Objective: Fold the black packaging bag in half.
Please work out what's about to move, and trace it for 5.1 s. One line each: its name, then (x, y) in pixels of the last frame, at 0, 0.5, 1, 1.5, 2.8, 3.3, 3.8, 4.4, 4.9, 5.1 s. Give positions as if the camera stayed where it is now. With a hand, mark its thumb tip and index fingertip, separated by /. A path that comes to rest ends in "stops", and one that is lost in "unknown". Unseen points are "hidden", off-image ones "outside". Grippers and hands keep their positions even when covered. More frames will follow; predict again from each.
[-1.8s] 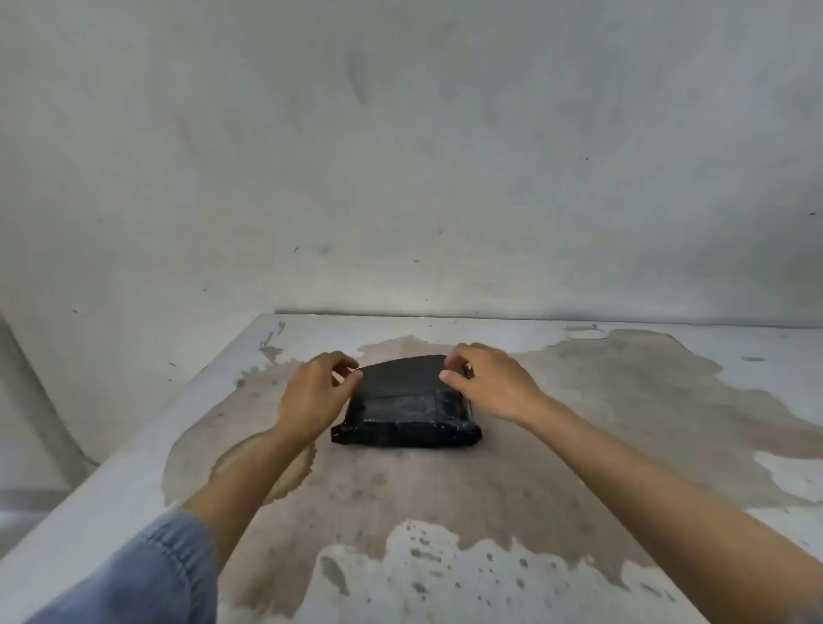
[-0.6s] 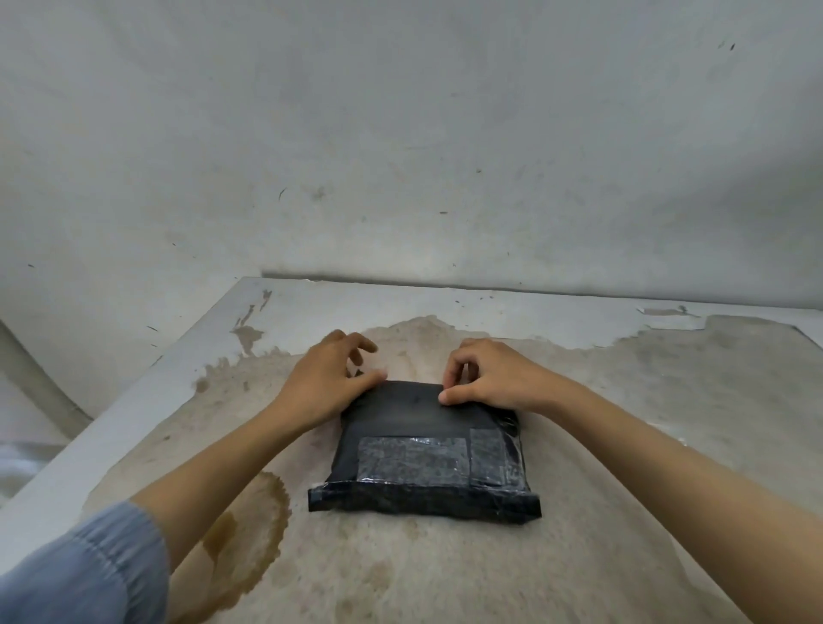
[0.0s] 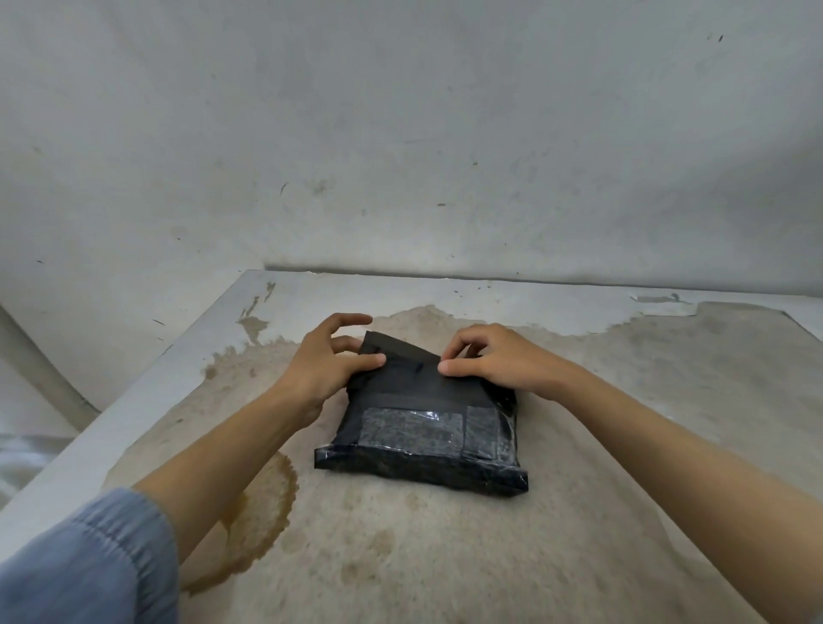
black plastic packaging bag: (426, 418) (425, 416) (428, 414) (426, 410) (423, 405) stops
left hand: (384, 357)/(374, 322) (375, 357)/(384, 348) (384, 349)/(379, 344) (376, 347)/(374, 332) (366, 340)/(373, 328) (359, 353)/(371, 334) (366, 340)/(373, 348) (377, 335)/(373, 349) stops
right hand: (436, 366)/(442, 368) (457, 361)/(470, 368) (473, 357)/(499, 371) (475, 352)/(489, 362) (477, 354)/(475, 346) (476, 348)/(479, 347) stops

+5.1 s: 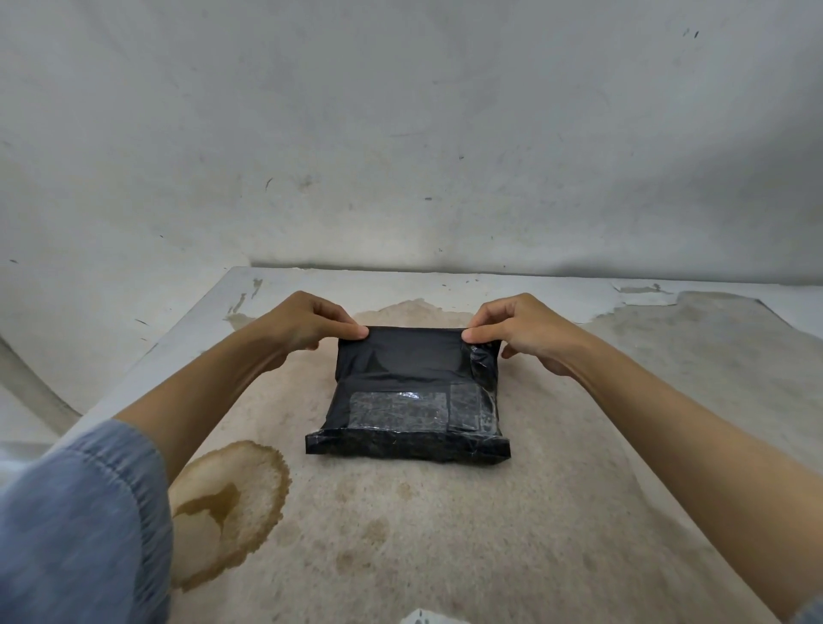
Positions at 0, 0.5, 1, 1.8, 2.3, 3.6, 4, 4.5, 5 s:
black plastic packaging bag: (414, 394) (414, 389) (415, 384) (416, 374) (416, 370) (422, 376) (419, 389) stops
left hand: (370, 331)/(362, 337) (372, 326)/(361, 333) (373, 330)/(366, 336) (365, 329)/(366, 335) (368, 322)/(369, 330) (361, 342)/(362, 350) (356, 361)/(361, 366) (360, 372)/(366, 373) (360, 380)/(360, 380)
right hand: (462, 339)/(469, 341) (464, 334)/(469, 334) (468, 341)/(472, 336) (473, 318)/(475, 326) (477, 318)/(479, 325) (479, 327)/(480, 333) (484, 352)/(484, 356) (485, 374)/(486, 378) (485, 375)/(486, 377)

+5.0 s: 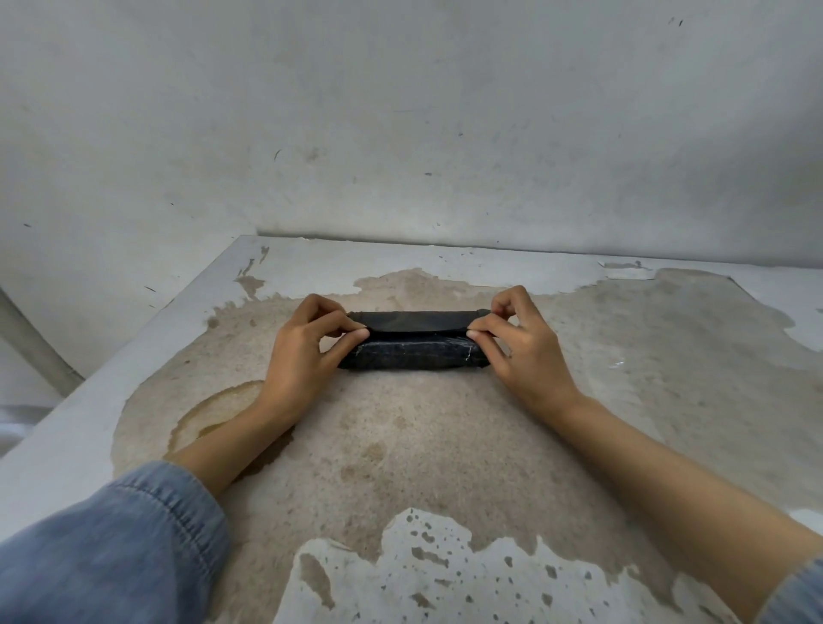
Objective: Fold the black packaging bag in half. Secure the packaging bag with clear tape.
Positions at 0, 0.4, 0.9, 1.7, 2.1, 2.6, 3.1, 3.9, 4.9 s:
black plastic packaging bag: (417, 340) (416, 340) (417, 339) (410, 341) (405, 341) (399, 342) (399, 341) (412, 342) (410, 341)
left hand: (363, 330)/(363, 330) (370, 348)/(358, 335) (368, 348)/(390, 322) (366, 345)/(391, 323) (367, 354)/(359, 340) (327, 362)/(367, 346) (332, 351)/(368, 341) (362, 355)/(368, 329) (362, 342)/(366, 325)
right hand: (475, 329)/(476, 331) (475, 327)/(478, 331) (476, 326)/(477, 330) (461, 346)/(467, 330) (441, 344)/(449, 332) (439, 347)/(435, 338) (441, 346)/(428, 328) (453, 348)/(457, 339) (452, 345)/(463, 319)

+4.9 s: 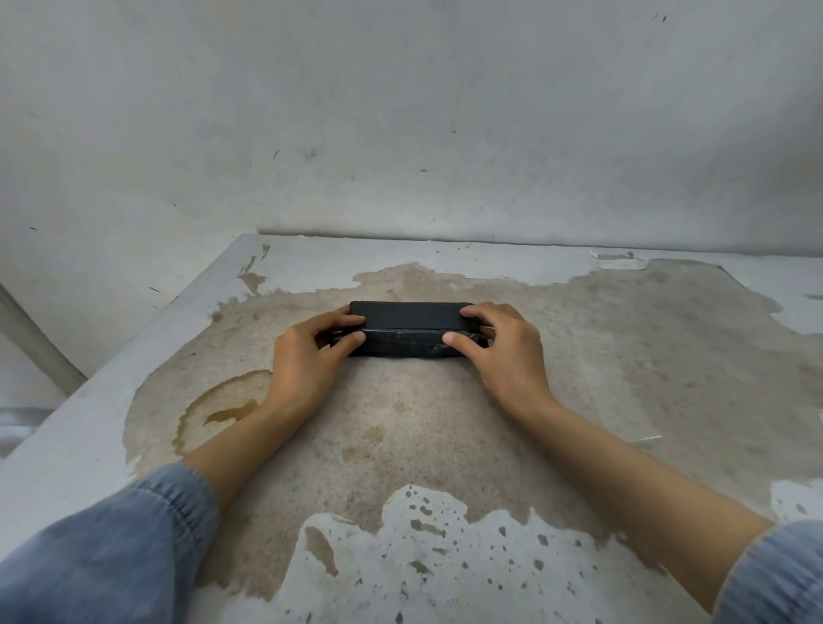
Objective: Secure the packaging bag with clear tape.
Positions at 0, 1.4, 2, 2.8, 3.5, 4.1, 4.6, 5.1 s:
black plastic packaging bag: (408, 329) (418, 329) (417, 329) (429, 328) (490, 323) stops
left hand: (361, 332)/(365, 315) (414, 337)/(417, 320) (423, 335)/(421, 328) (455, 340)/(455, 334) (513, 335)/(518, 323) (528, 330)/(523, 322) (528, 333)/(521, 323) (526, 326)/(522, 323)
right hand: (447, 333)/(458, 308) (455, 335)/(453, 313) (453, 334)/(454, 319) (488, 333)/(486, 318) (620, 328)/(617, 319) (607, 330)/(604, 330) (607, 326)/(603, 329) (607, 330)/(610, 328)

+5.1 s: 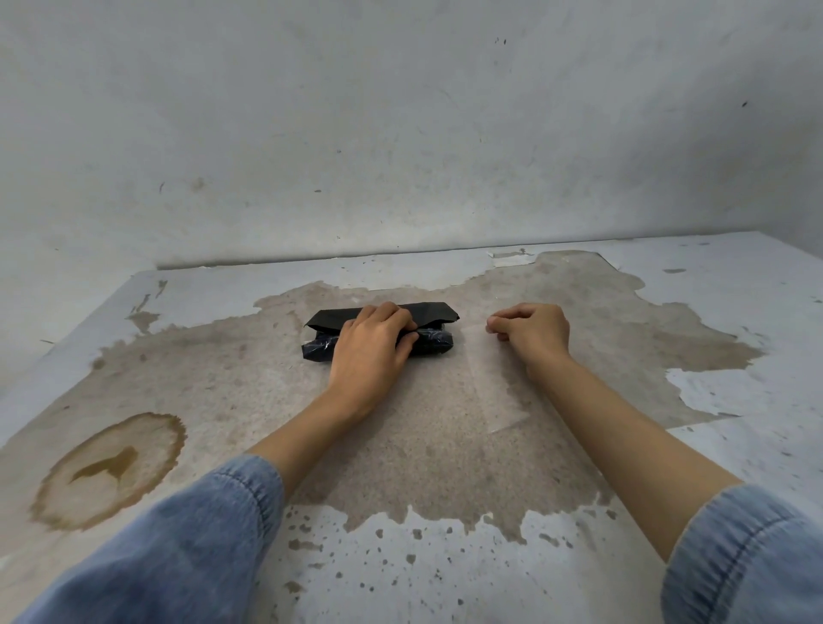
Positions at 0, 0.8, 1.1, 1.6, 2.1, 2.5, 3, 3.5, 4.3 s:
strip of clear tape: (491, 377) (498, 369) (502, 344) (501, 290) (502, 270) (434, 260) (378, 282) (367, 283) (387, 269)
left hand: (412, 330)/(410, 327) (412, 328)/(410, 325) (409, 330)/(412, 324) (416, 332)/(416, 321) (422, 318)/(429, 298) (389, 279)/(395, 272) (368, 264)/(378, 267) (361, 274)/(367, 279) (370, 257)/(379, 258)
right hand: (490, 324)/(490, 321) (491, 312)/(489, 305) (494, 285)/(492, 279) (514, 238)/(509, 230) (535, 216)/(526, 205) (445, 204)/(436, 201) (387, 257)/(390, 243) (372, 282)/(371, 255) (427, 286)/(407, 297)

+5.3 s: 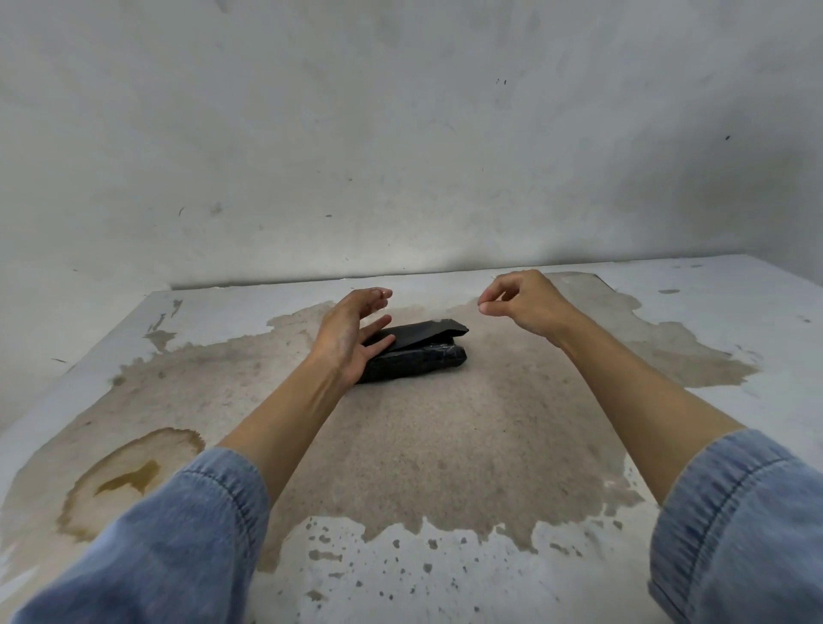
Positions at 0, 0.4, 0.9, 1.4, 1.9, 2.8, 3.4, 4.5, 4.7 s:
strip of clear tape: (436, 305) (444, 296) (442, 298) (422, 318) (409, 328) (401, 337) (402, 342) stops
left hand: (381, 295)/(392, 296) (380, 297)/(390, 299) (381, 308)/(389, 309) (368, 307)/(375, 309) (348, 320)/(357, 321) (329, 336)/(338, 325) (331, 342)/(341, 326) stops
right hand: (479, 309)/(479, 307) (503, 299)/(487, 278) (501, 286)/(498, 287) (467, 312)/(469, 311) (461, 321)/(461, 321) (457, 332)/(461, 324) (458, 340)/(462, 329) (453, 347)/(459, 338) (454, 346)/(459, 340)

